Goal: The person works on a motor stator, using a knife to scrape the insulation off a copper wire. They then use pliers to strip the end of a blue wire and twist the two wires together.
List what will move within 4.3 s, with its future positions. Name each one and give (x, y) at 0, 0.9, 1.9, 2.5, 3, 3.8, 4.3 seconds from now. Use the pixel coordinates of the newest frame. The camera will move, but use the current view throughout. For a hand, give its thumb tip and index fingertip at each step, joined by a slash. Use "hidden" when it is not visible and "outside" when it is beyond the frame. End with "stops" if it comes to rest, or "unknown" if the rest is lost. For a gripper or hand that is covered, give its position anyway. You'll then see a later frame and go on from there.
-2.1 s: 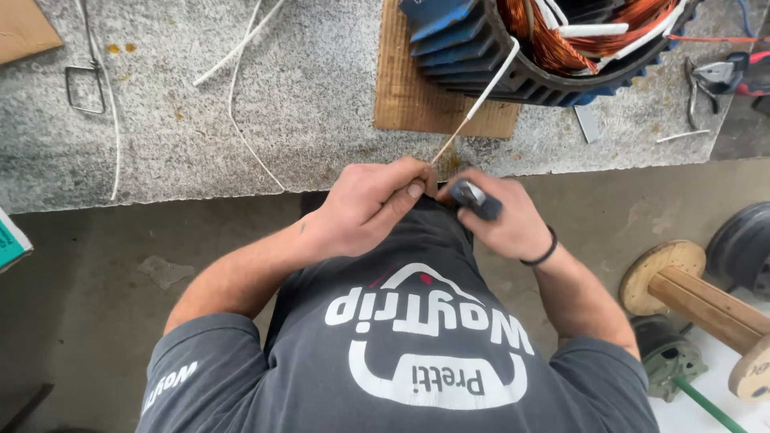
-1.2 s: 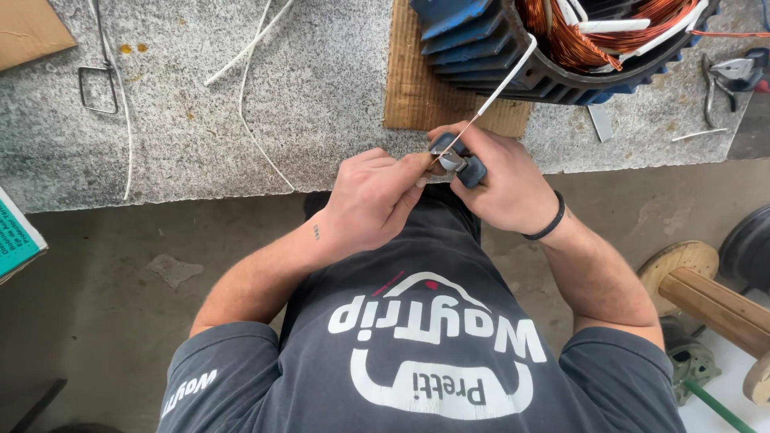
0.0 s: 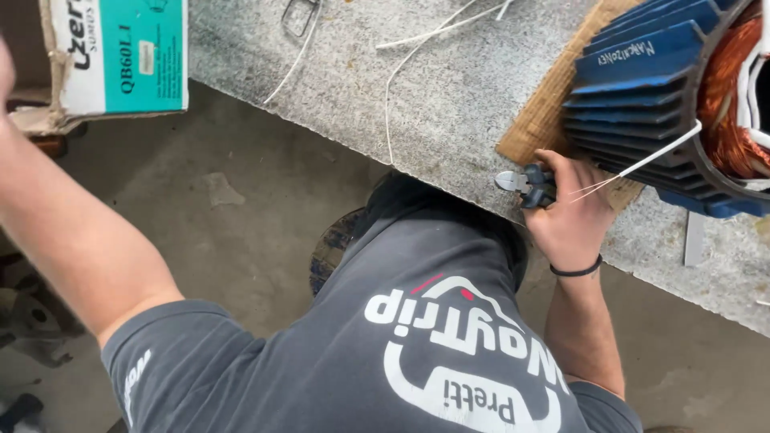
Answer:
blue-handled cutting pliers: (531, 184) (551, 144) (494, 115) stops
blue insulated wire: hidden hidden hidden hidden outside (736, 258) (690, 233)
left hand: (32, 98)/(36, 82) (486, 197)/(499, 198) (493, 274)/(497, 270) (522, 302)/(527, 299) (551, 291)/(580, 305) (551, 240)/(560, 237) (509, 235)/(528, 233)
right hand: (533, 193)/(539, 155) (503, 159)/(505, 134) (628, 262)/(642, 256) (734, 122)/(734, 129) (681, 288)/(686, 278) outside/(701, 425) (549, 251)/(542, 245)

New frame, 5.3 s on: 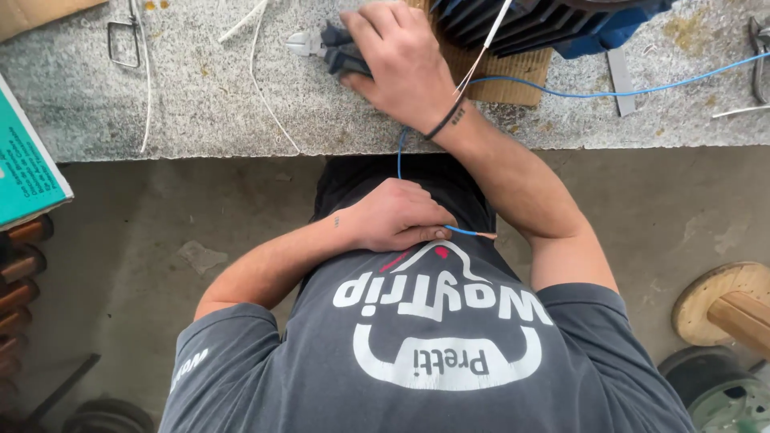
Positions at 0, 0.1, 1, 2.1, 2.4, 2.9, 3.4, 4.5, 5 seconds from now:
blue-handled cutting pliers: (337, 49) (344, 65) (480, 206) (484, 213) (489, 208) (484, 207) (486, 224) (491, 232) (597, 165)
blue insulated wire: (493, 79) (496, 79) (425, 130) (423, 128) (434, 133) (441, 138) (439, 135) (458, 135) (501, 109)
left hand: (444, 241)/(450, 229) (439, 230)/(448, 221) (462, 209)/(467, 205) (469, 219)/(475, 206) (480, 215)/(475, 223) (478, 212)/(468, 229) (474, 235)/(472, 233) (455, 243)/(461, 242) (411, 219)/(417, 221)
right hand: (348, 78)/(340, 11) (360, 91)/(349, 34) (470, 214)/(482, 176) (471, 216)/(479, 194) (470, 199)/(489, 170) (454, 209)/(480, 168) (462, 231)/(482, 205) (455, 237)/(475, 219) (576, 170)/(600, 145)

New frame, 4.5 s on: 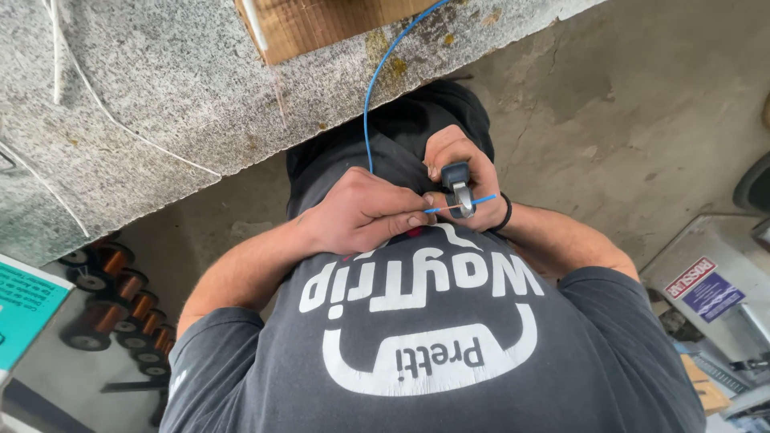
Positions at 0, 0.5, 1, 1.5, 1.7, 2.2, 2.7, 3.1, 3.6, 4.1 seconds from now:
blue-handled cutting pliers: (458, 188) (573, 48) outside stops
blue insulated wire: (373, 84) (403, 36) (453, 22) (565, 11) (593, 7) (623, 12) (636, 5) outside outside outside
white-sleeved copper lead wire: (262, 46) (262, 46) (262, 46) outside outside outside outside outside outside outside
left hand: (416, 221)/(425, 215) (348, 227)/(360, 220) (212, 122)/(224, 109) (256, 55)/(263, 24) (305, 43)/(341, 4) (320, 21)/outside outside outside outside outside
right hand: (425, 199)/(438, 174) (551, 57)/(575, 9) (503, 43)/(505, 12) (331, 80)/(311, 62) (387, 54)/(354, 43) (384, 70)/(390, 41) (374, 131)/(429, 129) (350, 1)/outside outside/(383, 11) (355, 91)/(461, 22)

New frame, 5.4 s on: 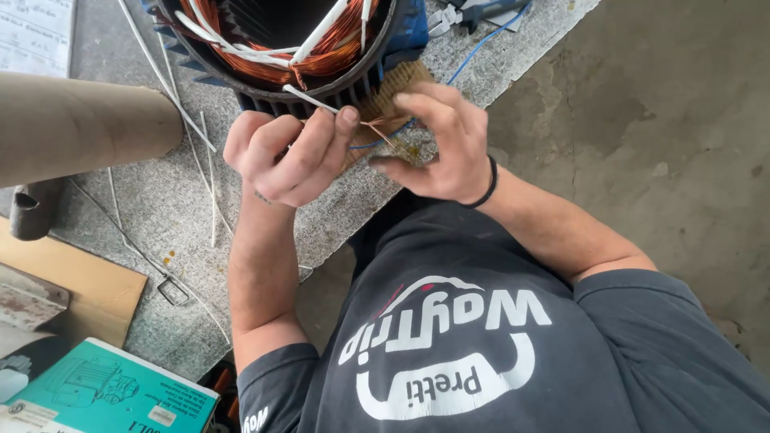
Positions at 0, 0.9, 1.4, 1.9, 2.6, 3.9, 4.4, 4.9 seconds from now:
blue insulated wire: (469, 57) (457, 69) (475, 54) (450, 74) (462, 48) (454, 56) (465, 57) (473, 53)
white-sleeved copper lead wire: (325, 107) (319, 106) (319, 105) (320, 107) (316, 108) (321, 107) (318, 106) (299, 103)
left hand: (342, 102)/(346, 117) (341, 103)/(349, 121) (352, 102)/(350, 118) (346, 107)/(352, 122) (347, 106)/(348, 120) (348, 108)/(353, 120) (354, 102)/(344, 119) (358, 125)/(366, 102)
right hand: (373, 165)/(403, 96) (382, 110)/(385, 147) (365, 119)/(376, 97) (388, 122)/(373, 144) (362, 135)/(376, 108) (387, 121)/(385, 127) (404, 137)/(393, 104) (396, 137)/(386, 121)

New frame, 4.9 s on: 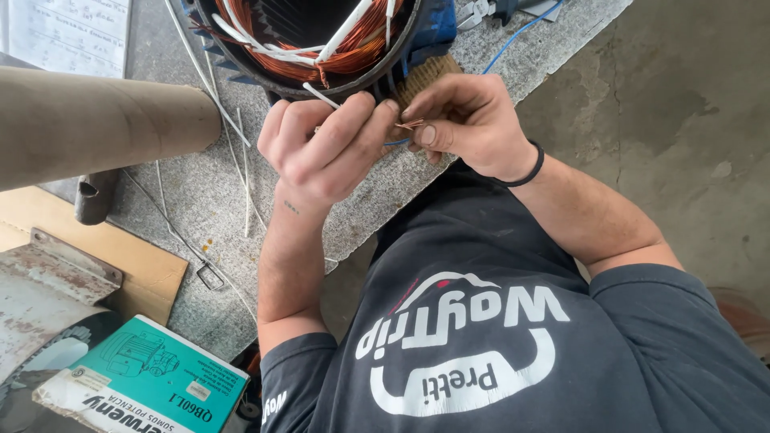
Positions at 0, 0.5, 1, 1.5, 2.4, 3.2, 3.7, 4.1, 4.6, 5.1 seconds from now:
blue insulated wire: (503, 48) (498, 51) (505, 45) (497, 54) (493, 56) (497, 52) (489, 58) (494, 50) (483, 66) (476, 69)
left hand: (384, 122)/(392, 100) (379, 121)/(391, 100) (382, 116)/(394, 99) (390, 108)/(400, 102) (382, 101)/(398, 99) (383, 108)/(395, 100) (381, 108)/(402, 108) (381, 104)/(393, 105) (379, 109)/(397, 105) (360, 149)/(369, 126)
right hand: (423, 134)/(414, 118) (412, 145)/(419, 96) (405, 112)/(418, 101) (426, 106)/(419, 130) (428, 109)/(431, 130) (412, 123)/(422, 111) (437, 107)/(437, 139) (412, 118)/(418, 104) (428, 117)/(425, 144) (460, 105)/(457, 140)

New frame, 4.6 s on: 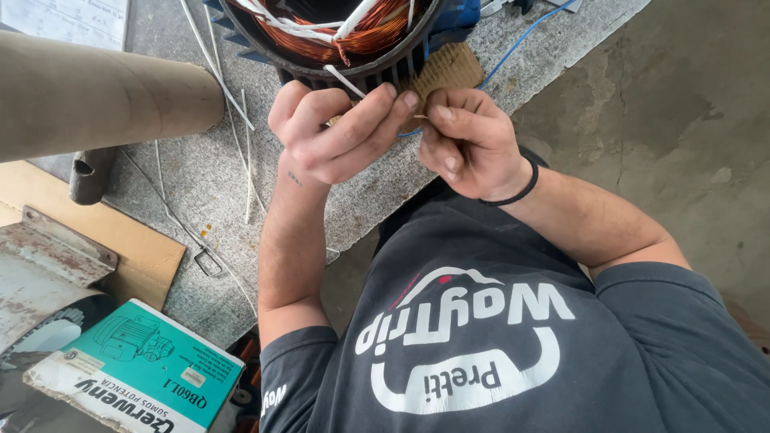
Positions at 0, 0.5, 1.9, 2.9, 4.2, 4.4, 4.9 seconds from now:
blue-handled cutting pliers: outside outside outside outside (425, 76) (438, 63) (641, 46)
blue insulated wire: (508, 55) (501, 58) (469, 130) (474, 152) (460, 181) (461, 178) (482, 137)
white-sleeved copper lead wire: (351, 87) (349, 96) (361, 113) (313, 92) (316, 94) (316, 92) (357, 114)
left hand: (393, 96)/(414, 93) (372, 138)/(384, 113) (360, 144)/(346, 150) (365, 109)/(347, 109) (368, 121)/(351, 115) (371, 120)/(357, 116) (370, 145)/(335, 126)
right hand: (444, 107)/(439, 135) (478, 96)/(470, 132) (515, 19)/outside (558, 45)/(560, 9) (407, 54)/(413, 42) (409, 49)/(425, 31) (621, 66)/(631, 42)

